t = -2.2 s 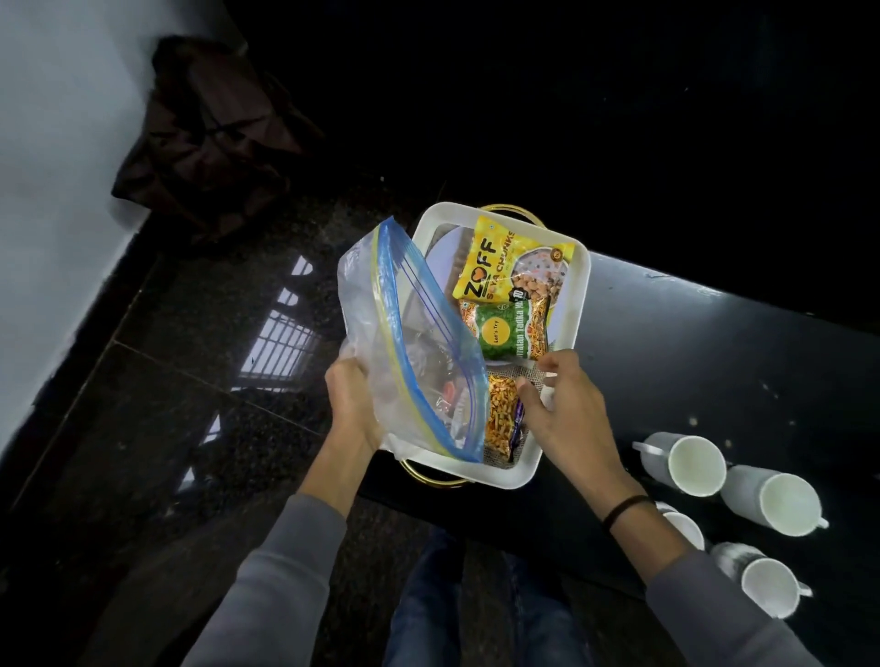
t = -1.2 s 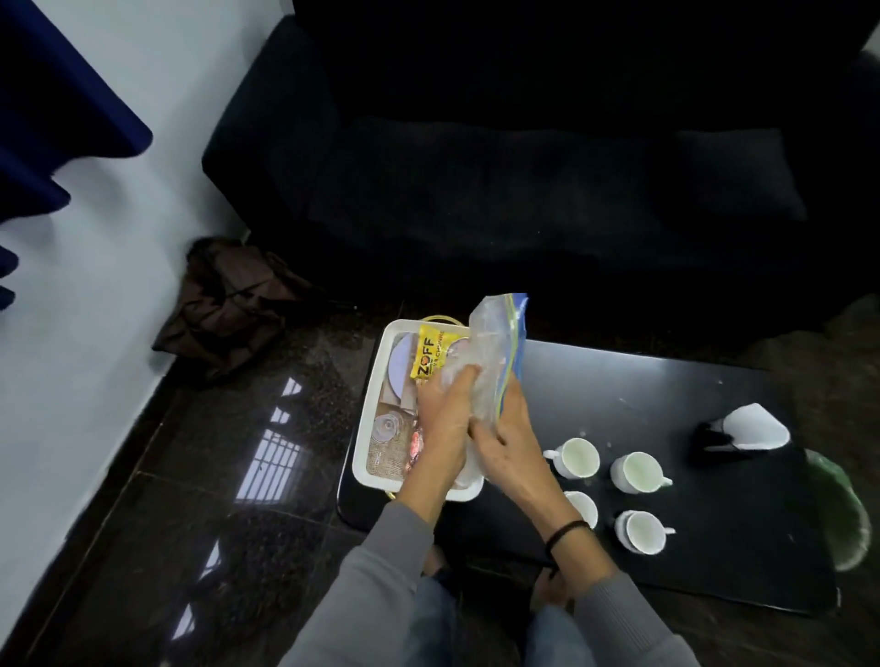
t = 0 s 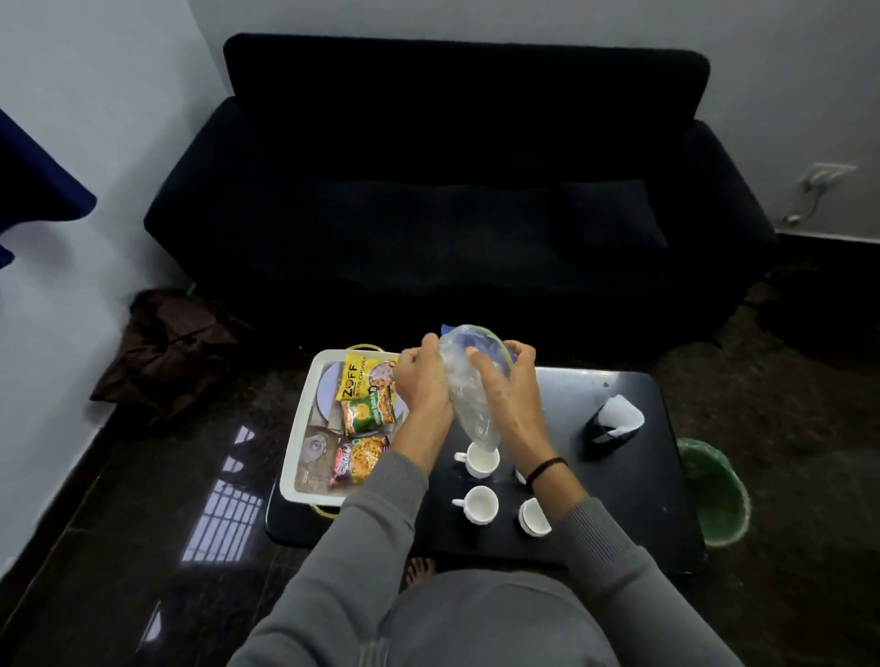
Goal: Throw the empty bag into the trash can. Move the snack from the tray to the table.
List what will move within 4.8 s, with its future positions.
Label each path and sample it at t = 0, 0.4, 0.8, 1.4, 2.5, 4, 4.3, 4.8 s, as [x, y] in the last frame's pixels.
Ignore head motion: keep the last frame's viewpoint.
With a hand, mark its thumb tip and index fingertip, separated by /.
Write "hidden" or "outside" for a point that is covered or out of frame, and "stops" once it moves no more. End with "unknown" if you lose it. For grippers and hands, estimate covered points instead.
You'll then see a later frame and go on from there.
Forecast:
clear zip bag with blue seal: [472, 378] [502, 354] [627, 359] [811, 437] [737, 471] [694, 447] hidden hidden
left hand: [433, 343]/[439, 356] [465, 326]/[432, 326] [575, 336]/[581, 365] [741, 430]/[727, 451] [712, 481]/[706, 478] [560, 405]/[564, 407] [444, 417]/[449, 418] [361, 414]/[364, 414]
right hand: [474, 350]/[501, 344] [493, 341]/[545, 318] [603, 336]/[626, 328] [765, 420]/[766, 432] [722, 477]/[750, 475] [566, 398]/[565, 400] [447, 408]/[447, 411] [373, 407]/[373, 409]

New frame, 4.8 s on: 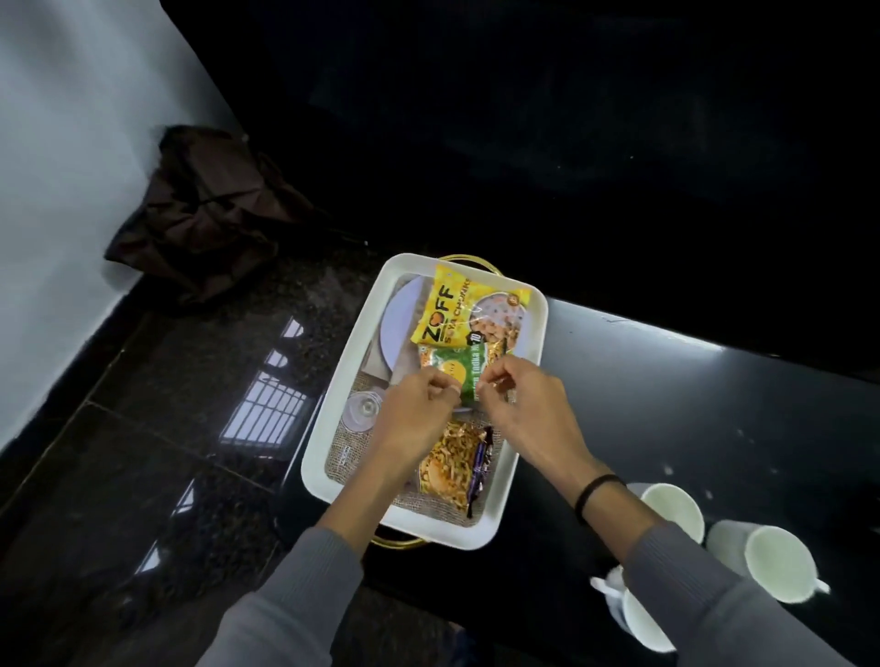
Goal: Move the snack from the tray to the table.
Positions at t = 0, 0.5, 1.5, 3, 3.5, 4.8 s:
yellow Zoff soya chunks packet: [472, 314] [477, 315] [562, 315] [610, 360] stops
green snack packet: [461, 369] [461, 369] [461, 369] [461, 369] [466, 387] [680, 390]
left hand: [456, 387]/[461, 389] [459, 318]/[424, 324] [553, 268]/[541, 275] [576, 395]/[578, 345] [452, 380]/[426, 367] [675, 357]/[655, 359]
right hand: [481, 382]/[480, 384] [468, 357]/[474, 351] [576, 317]/[569, 306] [598, 403]/[605, 355] [488, 396]/[487, 364] [684, 367]/[659, 383]

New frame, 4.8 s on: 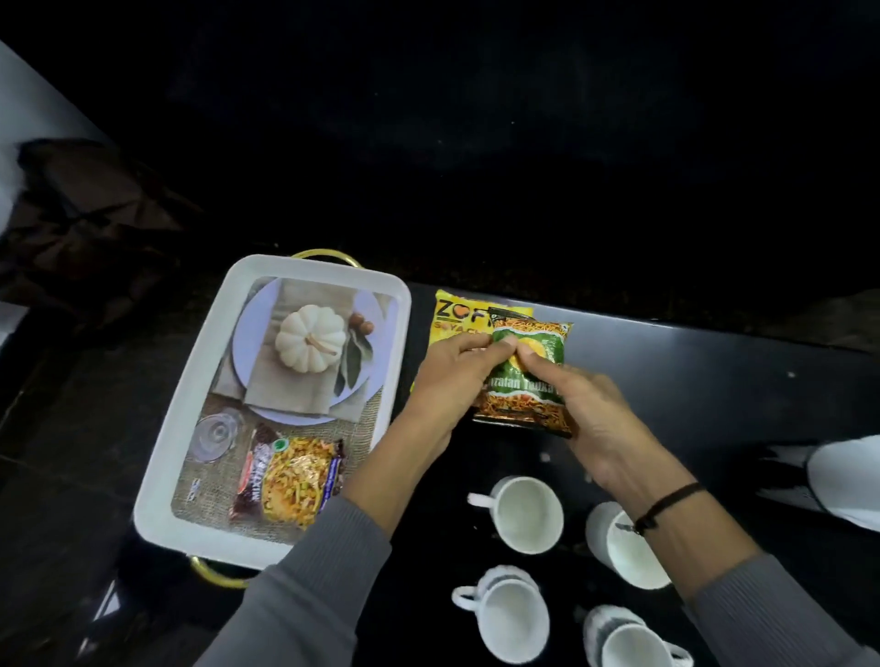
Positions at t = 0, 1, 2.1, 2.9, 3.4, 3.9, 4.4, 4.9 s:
green snack packet: [525, 374] [558, 366] stops
brown Mixture snack packet: [289, 480] [289, 480] [272, 489] [339, 426] [522, 408] [645, 402] [671, 392] [663, 390]
left hand: [515, 339]/[506, 342] [500, 393]/[498, 347] [265, 445]/[251, 446] [328, 403]/[332, 384] [525, 416]/[496, 370] [641, 375]/[618, 367] [581, 367]/[591, 359] [567, 396]/[547, 354]
right hand: [514, 350]/[509, 369] [541, 376]/[551, 358] [266, 481]/[297, 437] [359, 402]/[367, 398] [537, 426]/[542, 385] [659, 401]/[618, 408] [665, 389]/[662, 396] [635, 407]/[639, 373]

